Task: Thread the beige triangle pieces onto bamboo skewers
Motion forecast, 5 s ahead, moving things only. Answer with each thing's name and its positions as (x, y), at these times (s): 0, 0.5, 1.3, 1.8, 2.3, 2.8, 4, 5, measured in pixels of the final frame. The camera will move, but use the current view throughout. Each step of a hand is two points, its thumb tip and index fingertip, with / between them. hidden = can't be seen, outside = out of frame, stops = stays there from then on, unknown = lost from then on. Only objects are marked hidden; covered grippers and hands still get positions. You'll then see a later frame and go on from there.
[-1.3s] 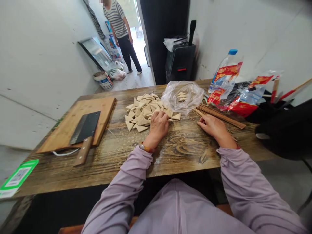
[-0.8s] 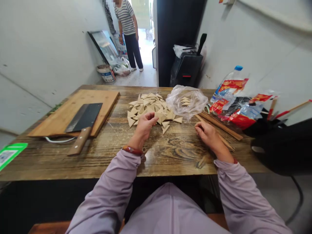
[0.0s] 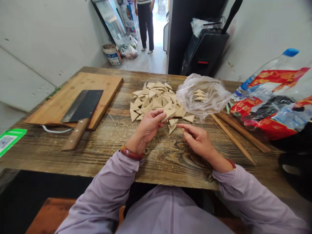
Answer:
beige triangle piece: (169, 114) (171, 115) (174, 117) (176, 120) (176, 121) (179, 122) (178, 121) (187, 117)
bamboo skewer: (193, 138) (191, 139) (191, 139) (192, 142) (192, 143) (192, 143) (192, 143) (202, 147)
left hand: (170, 115)/(169, 113) (173, 117)/(172, 115) (175, 118)/(172, 115) (179, 121)/(175, 119) (176, 117)/(175, 125) (179, 120)/(174, 129) (179, 120)/(176, 129) (173, 124)/(174, 123)
right hand: (184, 133)/(176, 126) (183, 134)/(174, 125) (183, 133)/(175, 125) (183, 132)/(176, 127) (182, 133)/(179, 132) (182, 132)/(179, 132) (181, 132)/(180, 134) (188, 123)/(188, 125)

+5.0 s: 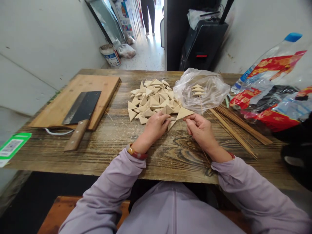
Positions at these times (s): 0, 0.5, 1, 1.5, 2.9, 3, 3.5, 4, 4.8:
beige triangle piece: (184, 113) (178, 120) (175, 123) (175, 123) (175, 124) (175, 124) (175, 123) (174, 122) (176, 119)
beige triangle piece: hidden (165, 108) (162, 106) (163, 106) (163, 110) (163, 111) (167, 113) (169, 114) (166, 112)
bamboo skewer: (199, 143) (195, 144) (191, 145) (191, 145) (191, 145) stops
left hand: (170, 121)/(172, 120) (163, 107)/(162, 108) (161, 110)/(160, 106) (161, 110)/(160, 106) (165, 109)/(164, 113) (165, 109)/(164, 116) (169, 112)/(168, 115) (170, 114)/(170, 118) (174, 115)/(171, 117)
right hand: (185, 119)/(185, 121) (180, 126)/(180, 129) (178, 129)/(177, 132) (178, 129)/(177, 131) (178, 130)/(177, 134) (178, 130)/(178, 134) (178, 129)/(178, 133) (177, 129)/(178, 133) (177, 127)/(176, 130)

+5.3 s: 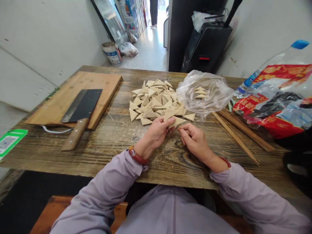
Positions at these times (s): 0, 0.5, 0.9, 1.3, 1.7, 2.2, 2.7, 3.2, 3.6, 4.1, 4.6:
beige triangle piece: (178, 121) (176, 123) (178, 124) (178, 124) (174, 126) (175, 126) (179, 122) (174, 123) (175, 123) (178, 125) (190, 116)
beige triangle piece: (170, 114) (169, 114) (169, 114) (170, 113) (167, 115) (170, 116) (174, 114) (170, 114) (171, 114) (175, 116) (185, 108)
bamboo skewer: (192, 145) (189, 146) (191, 146) (191, 145) (189, 146) (190, 146) (192, 145) (187, 144) (187, 144) (189, 145) (200, 137)
left hand: (177, 119)/(174, 122) (178, 119)/(173, 122) (180, 121)/(176, 121) (175, 116)/(174, 118) (169, 111)/(169, 116) (172, 112)/(171, 119) (167, 108)/(170, 112) (170, 111)/(169, 119) (172, 113)/(171, 120) (174, 115)/(172, 125) (174, 122)/(174, 121)
right hand: (180, 130)/(179, 134) (180, 131)/(179, 135) (180, 130)/(180, 135) (179, 130)/(180, 135) (176, 133)/(176, 136) (178, 132)/(180, 138) (182, 129)/(181, 132) (178, 132)/(178, 136) (179, 132)/(179, 136) (180, 131)/(180, 136) (191, 122)/(190, 125)

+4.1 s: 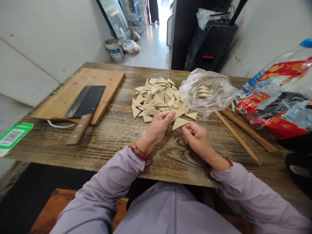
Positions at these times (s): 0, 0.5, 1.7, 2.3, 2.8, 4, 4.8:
beige triangle piece: (180, 123) (192, 114) (179, 126) (179, 126) (179, 126) (179, 126) (180, 122)
beige triangle piece: (177, 114) (187, 106) (173, 119) (173, 119) (172, 119) (173, 118) (176, 115)
beige triangle piece: hidden hidden (162, 104) (161, 104) (163, 105) (168, 109) (168, 106)
bamboo skewer: (191, 143) (202, 135) (191, 142) (190, 142) (190, 140) (189, 141) (190, 138)
left hand: (177, 112)/(174, 122) (177, 119)/(176, 119) (161, 104)/(159, 101) (162, 103)/(159, 101) (164, 104)/(161, 101) (169, 108)/(168, 106) (177, 112)/(175, 114)
right hand: (182, 129)/(182, 133) (193, 120)/(193, 123) (181, 132)/(181, 135) (181, 132)/(181, 135) (181, 131)/(181, 135) (181, 131)/(183, 136) (182, 127)/(181, 131)

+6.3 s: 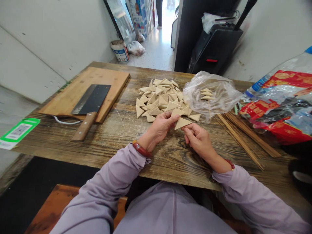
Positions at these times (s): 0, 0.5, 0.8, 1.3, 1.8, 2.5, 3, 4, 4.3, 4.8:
beige triangle piece: (182, 123) (187, 120) (186, 120) (187, 119) (183, 114) (213, 95) (200, 93) (202, 97) stops
beige triangle piece: (178, 113) (179, 111) (179, 111) (178, 111) (176, 107) (211, 90) (199, 89) (201, 92) stops
beige triangle piece: (171, 106) (175, 103) (174, 103) (174, 103) (171, 99) (211, 85) (199, 85) (200, 88) stops
bamboo skewer: (190, 137) (190, 136) (190, 136) (189, 136) (187, 131) (212, 114) (202, 105) hidden hidden hidden
bunch of bamboo skewers: (240, 141) (240, 141) (240, 141) (240, 141) (240, 141) hidden hidden (241, 131) (240, 132) (241, 134)
left hand: (183, 116)/(179, 119) (189, 123)/(183, 126) (188, 122)/(182, 126) (188, 121)/(180, 126) (182, 114)/(176, 120) (179, 111)/(180, 113) (179, 112)/(180, 116) (182, 116)/(180, 119) (182, 117)/(180, 118) (181, 121)/(180, 121)
right hand: (184, 128)/(183, 132) (184, 126)/(184, 130) (184, 126)/(184, 131) (184, 127)/(184, 132) (183, 130)/(181, 130) (207, 105)/(211, 110) (200, 102)/(200, 106) (223, 121)/(227, 114) (226, 128)/(224, 119) (221, 131)/(219, 131)

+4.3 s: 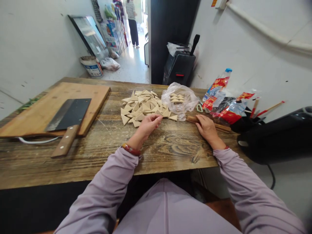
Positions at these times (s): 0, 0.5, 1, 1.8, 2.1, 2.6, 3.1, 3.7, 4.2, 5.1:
beige triangle piece: (174, 118) (174, 118) (174, 118) (174, 118) (173, 118) (174, 119) (163, 114) (160, 114) (161, 114) (161, 116)
bamboo skewer: hidden hidden (196, 128) (197, 127) (190, 124) (188, 125) (180, 124) (180, 123) (182, 124) (177, 130)
left hand: (164, 117)/(164, 119) (164, 120)/(163, 122) (155, 110)/(154, 112) (159, 114)/(158, 115) (160, 115)/(159, 117) (162, 117)/(161, 118) (165, 118)/(164, 120) (161, 114)/(158, 116) stops
right hand: (198, 123)/(196, 117) (195, 126)/(195, 127) (193, 127)/(192, 128) (184, 120)/(183, 120) (175, 118)/(175, 117) (175, 121)/(177, 121) (165, 116)/(165, 116) (171, 119)/(165, 117) (171, 119)/(167, 119) (166, 125)/(160, 122)

